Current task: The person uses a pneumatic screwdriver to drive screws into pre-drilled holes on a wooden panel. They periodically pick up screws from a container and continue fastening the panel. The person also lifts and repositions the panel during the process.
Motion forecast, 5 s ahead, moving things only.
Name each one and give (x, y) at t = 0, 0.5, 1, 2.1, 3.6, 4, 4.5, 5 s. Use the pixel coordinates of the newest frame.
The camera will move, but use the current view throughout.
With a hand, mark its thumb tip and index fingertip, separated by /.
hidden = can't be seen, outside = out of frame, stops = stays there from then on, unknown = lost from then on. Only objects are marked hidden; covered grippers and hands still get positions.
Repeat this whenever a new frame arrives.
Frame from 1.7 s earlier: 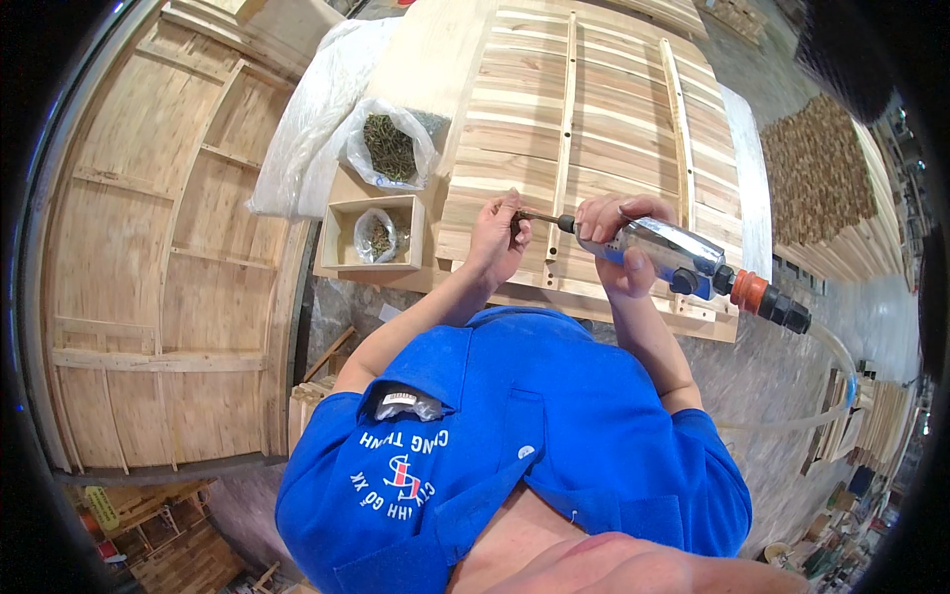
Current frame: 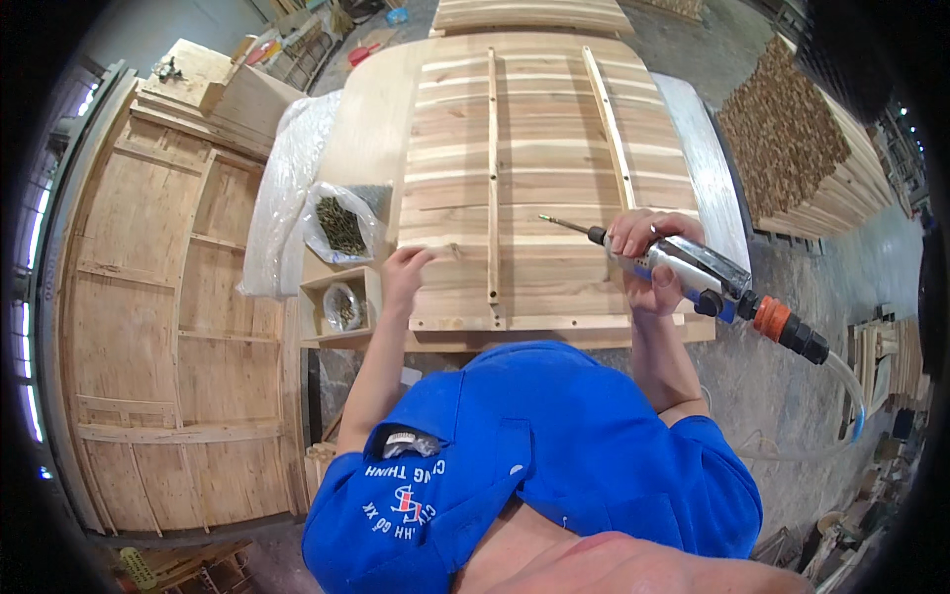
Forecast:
silver pneumatic screwdriver: (695, 276) (759, 284) (737, 239) (660, 127) (738, 210) (765, 228) (779, 250) (800, 253)
brass-coloured screw: (546, 218) (630, 226) (630, 215) hidden hidden hidden hidden hidden
brass-coloured screw: hidden hidden hidden hidden (591, 171) (609, 149) (642, 163) (678, 169)
left hand: (421, 257)/(422, 255) (599, 224)/(601, 220) (610, 224)/(612, 218) (593, 191)/(596, 193) (512, 213)/(524, 218) (356, 283)/(352, 286) (348, 301)/(344, 300) (340, 282)/(332, 278)
right hand: (659, 275)/(661, 219) (731, 281)/(732, 234) (708, 231)/(705, 198) (635, 131)/(636, 129) (721, 204)/(714, 166) (744, 217)/(742, 171) (761, 240)/(761, 195) (783, 242)/(785, 202)

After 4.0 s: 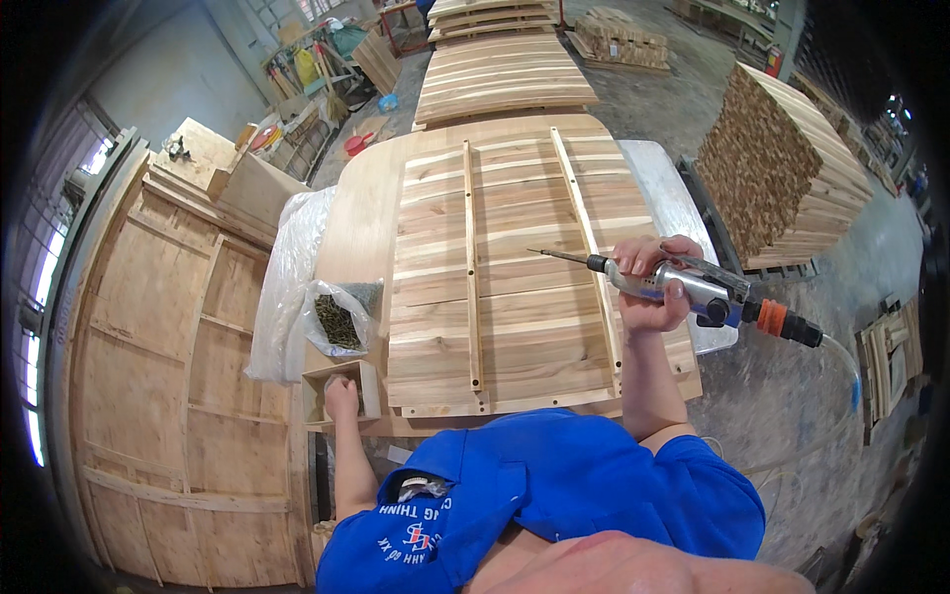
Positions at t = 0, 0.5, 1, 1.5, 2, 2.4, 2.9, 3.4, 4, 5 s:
silver pneumatic screwdriver: (698, 291) (716, 308) (745, 302) (723, 285) (685, 240) (629, 147) (589, 116) (581, 115) (579, 119) (603, 163)
handful of screws: hidden hidden hidden hidden hidden hidden hidden hidden (554, 212) (520, 285)
brass-coloured screw: (536, 251) (567, 258) (605, 255) (569, 249) (577, 231) (582, 175) (571, 171) hidden hidden hidden
left hand: (350, 377)/(347, 378) (344, 393)/(341, 391) (335, 376)/(328, 372) (540, 257)/(543, 251) (564, 244)/(567, 239) (578, 205)/(575, 187) (574, 195)/(572, 180) (568, 202)/(562, 188) (555, 203)/(556, 197) (523, 263)/(526, 260)
right hand: (673, 286)/(670, 240) (694, 304)/(692, 259) (723, 297)/(723, 256) (705, 287)/(697, 241) (663, 240)/(657, 210) (601, 141)/(602, 133) (572, 119)/(573, 121) (564, 121)/(565, 124) (565, 126)/(565, 132) (573, 164)/(568, 147)

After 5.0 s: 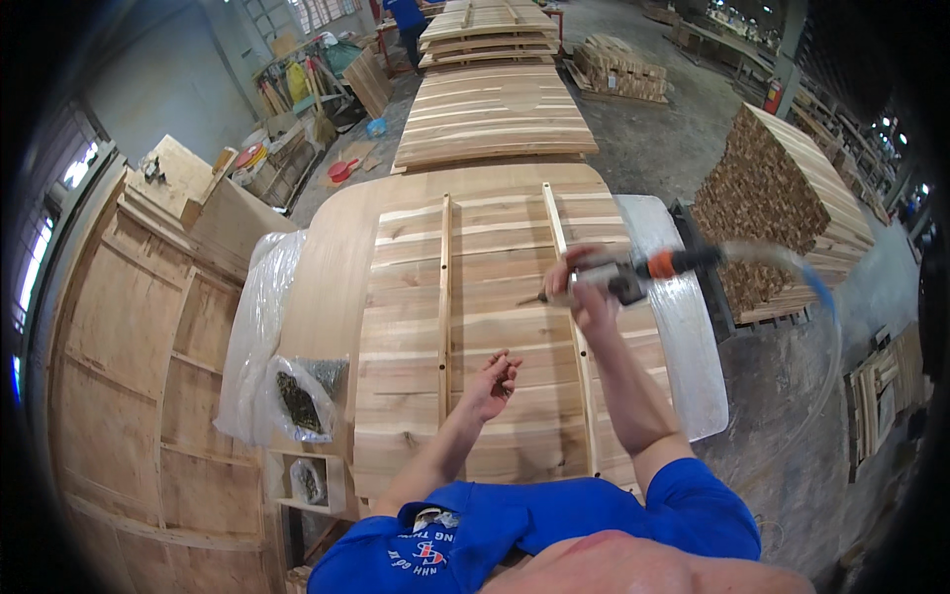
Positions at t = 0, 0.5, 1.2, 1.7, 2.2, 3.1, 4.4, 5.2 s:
silver pneumatic screwdriver: (612, 281) (626, 457) (649, 567) (690, 553) (731, 515) (737, 436) (578, 121) (551, 155)
handful of screws: (500, 382) hidden hidden hidden hidden hidden hidden (518, 209)
brass-coloured screw: hidden (489, 397) (434, 498) (487, 486) (546, 465) (577, 354) (556, 174) hidden
left hand: (505, 357)/(508, 353) (473, 390)/(484, 395) (304, 448)/(303, 446) (315, 472)/(311, 469) (302, 468)/(300, 466) (546, 333)/(550, 327) (556, 198)/(553, 178) (517, 198)/(520, 197)
right hand: (574, 282)/(570, 251) (585, 472)/(573, 414) (614, 577)/(617, 519) (661, 561)/(671, 506) (709, 525)/(719, 462) (709, 444)/(715, 386) (566, 119)/(564, 121) (545, 129)/(546, 131)

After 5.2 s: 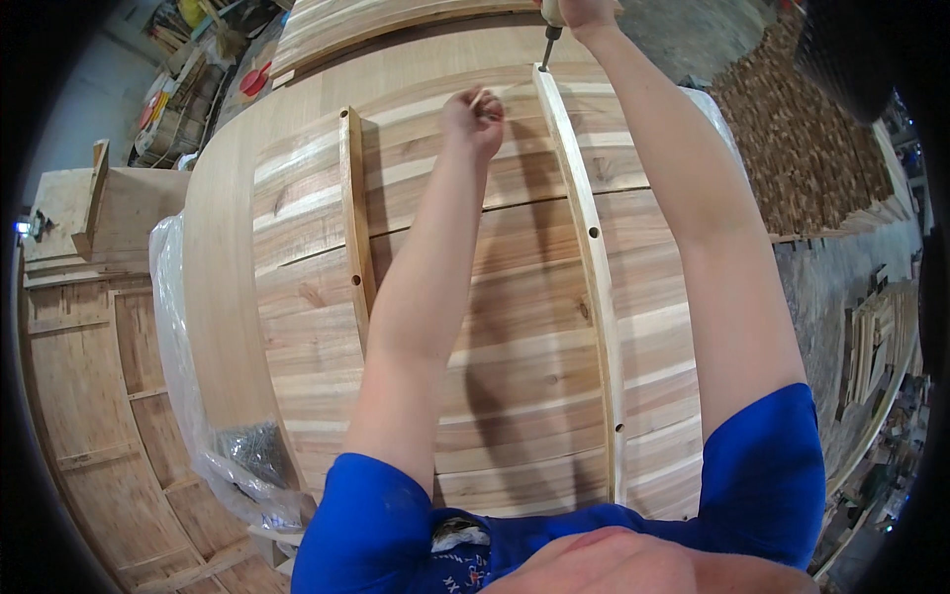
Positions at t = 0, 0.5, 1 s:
silver pneumatic screwdriver: (554, 12) outside outside
handful of screws: (482, 113) (495, 161) (494, 183)
left hand: (478, 93)/(485, 90) (489, 141)/(496, 140) (494, 150)/(496, 146)

